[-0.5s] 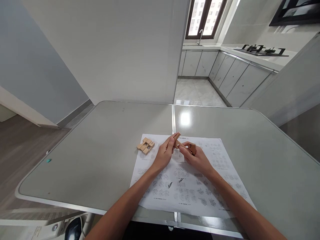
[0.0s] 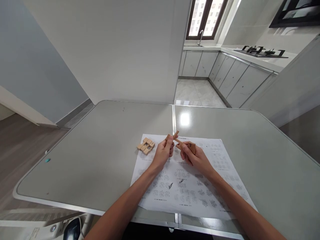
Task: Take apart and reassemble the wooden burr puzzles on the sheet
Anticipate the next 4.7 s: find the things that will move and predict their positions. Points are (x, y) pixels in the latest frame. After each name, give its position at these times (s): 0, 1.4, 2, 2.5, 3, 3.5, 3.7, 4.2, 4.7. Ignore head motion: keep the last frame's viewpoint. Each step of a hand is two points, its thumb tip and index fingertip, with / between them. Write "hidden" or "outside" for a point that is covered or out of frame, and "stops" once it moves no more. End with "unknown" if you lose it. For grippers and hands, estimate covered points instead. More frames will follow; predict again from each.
dark wooden puzzle slat: (174, 137) (173, 138) (178, 139) (172, 134) (178, 137) (182, 140) stops
left hand: (174, 136)/(179, 137) (170, 135)/(178, 146) (176, 140)/(183, 136) (172, 137)/(176, 136) (177, 140)/(181, 145) (181, 144)/(185, 143) (182, 145)/(185, 141) (179, 142)/(187, 141) (178, 142)/(185, 142)
right hand: (183, 145)/(179, 148) (186, 142)/(181, 150) (181, 149)/(184, 159) (182, 148)/(178, 153) (182, 148)/(183, 156) (182, 149)/(185, 157) (182, 150)/(186, 157) (183, 147)/(179, 150) (183, 148)/(179, 150)

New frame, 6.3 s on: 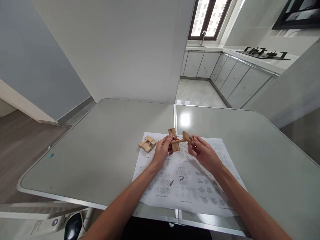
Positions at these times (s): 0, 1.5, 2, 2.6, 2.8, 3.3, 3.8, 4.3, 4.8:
dark wooden puzzle slat: (178, 141) (184, 145) (188, 145) (189, 145) (188, 142) (216, 133) (219, 134) stops
dark wooden puzzle slat with mark: (174, 139) (179, 139) (182, 143) (184, 145) (183, 144) (212, 130) (215, 134) stops
dark wooden puzzle slat: (188, 137) (178, 148) (178, 144) (179, 143) (178, 141) (211, 134) hidden hidden hidden
light wooden burr puzzle: (147, 143) (147, 143) (147, 143) (147, 143) (147, 143) (147, 143) (147, 143) (149, 143) (164, 148)
left hand: (173, 134)/(178, 142) (176, 136)/(183, 140) (174, 134)/(181, 127) (190, 149)/(184, 135) (187, 145)/(182, 133) (180, 137)/(179, 136) (185, 143)/(184, 145) (154, 147)/(143, 137) (167, 153)/(159, 149)
right hand: (194, 137)/(189, 140) (186, 144)/(183, 147) (185, 144)/(183, 147) (186, 145)/(185, 149) (187, 144)/(184, 149) (209, 131)/(210, 131) (197, 134)/(196, 139) (183, 143)/(184, 150) (181, 145)/(182, 151)

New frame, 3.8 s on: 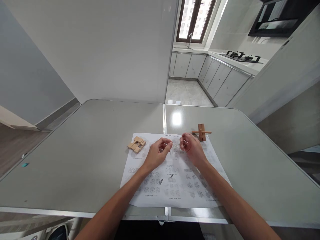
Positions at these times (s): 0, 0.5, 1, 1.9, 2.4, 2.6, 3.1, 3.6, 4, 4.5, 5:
light wooden burr puzzle: (137, 144) (137, 146) (153, 150) (161, 151) (166, 146) (166, 147) (167, 143) (167, 145) (167, 145) (167, 148) (168, 147)
left hand: (172, 144)/(173, 146) (143, 149)/(132, 140) (156, 155)/(148, 151) (155, 161)/(152, 145) (164, 152)/(162, 137) (163, 151)/(166, 136) (162, 145)/(164, 134) (163, 143)/(165, 140) (164, 145)/(165, 142) (167, 148)/(167, 144) (168, 147)/(166, 140)
right hand: (184, 134)/(183, 139) (170, 144)/(172, 150) (169, 146)/(171, 151) (165, 155)/(167, 143) (167, 151)/(167, 138) (165, 153)/(167, 138) (166, 152)/(168, 137) (167, 152)/(169, 137) (167, 152)/(169, 138) (166, 155)/(167, 141) (167, 152)/(169, 139)

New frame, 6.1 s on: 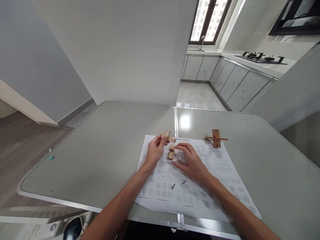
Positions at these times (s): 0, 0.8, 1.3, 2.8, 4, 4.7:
light wooden burr puzzle: (170, 145) (176, 143) (178, 150) (182, 152) (206, 138) (204, 136)
left hand: (167, 136)/(169, 137) (171, 139)/(171, 135) (177, 145)/(178, 142) (189, 162)/(184, 143) (178, 148)/(177, 141) (180, 151)/(182, 153)
right hand: (175, 161)/(173, 148) (187, 146)/(188, 141) (180, 154)/(182, 146) (187, 146)/(184, 152) (202, 139)/(203, 135) (187, 146)/(186, 149)

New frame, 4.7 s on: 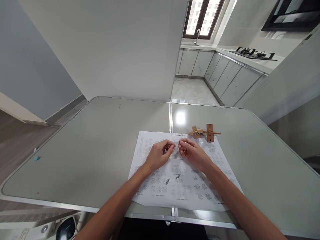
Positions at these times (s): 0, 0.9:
left hand: (174, 147)/(176, 150) (171, 148)/(169, 152)
right hand: (181, 142)/(180, 145) (197, 131)/(195, 139)

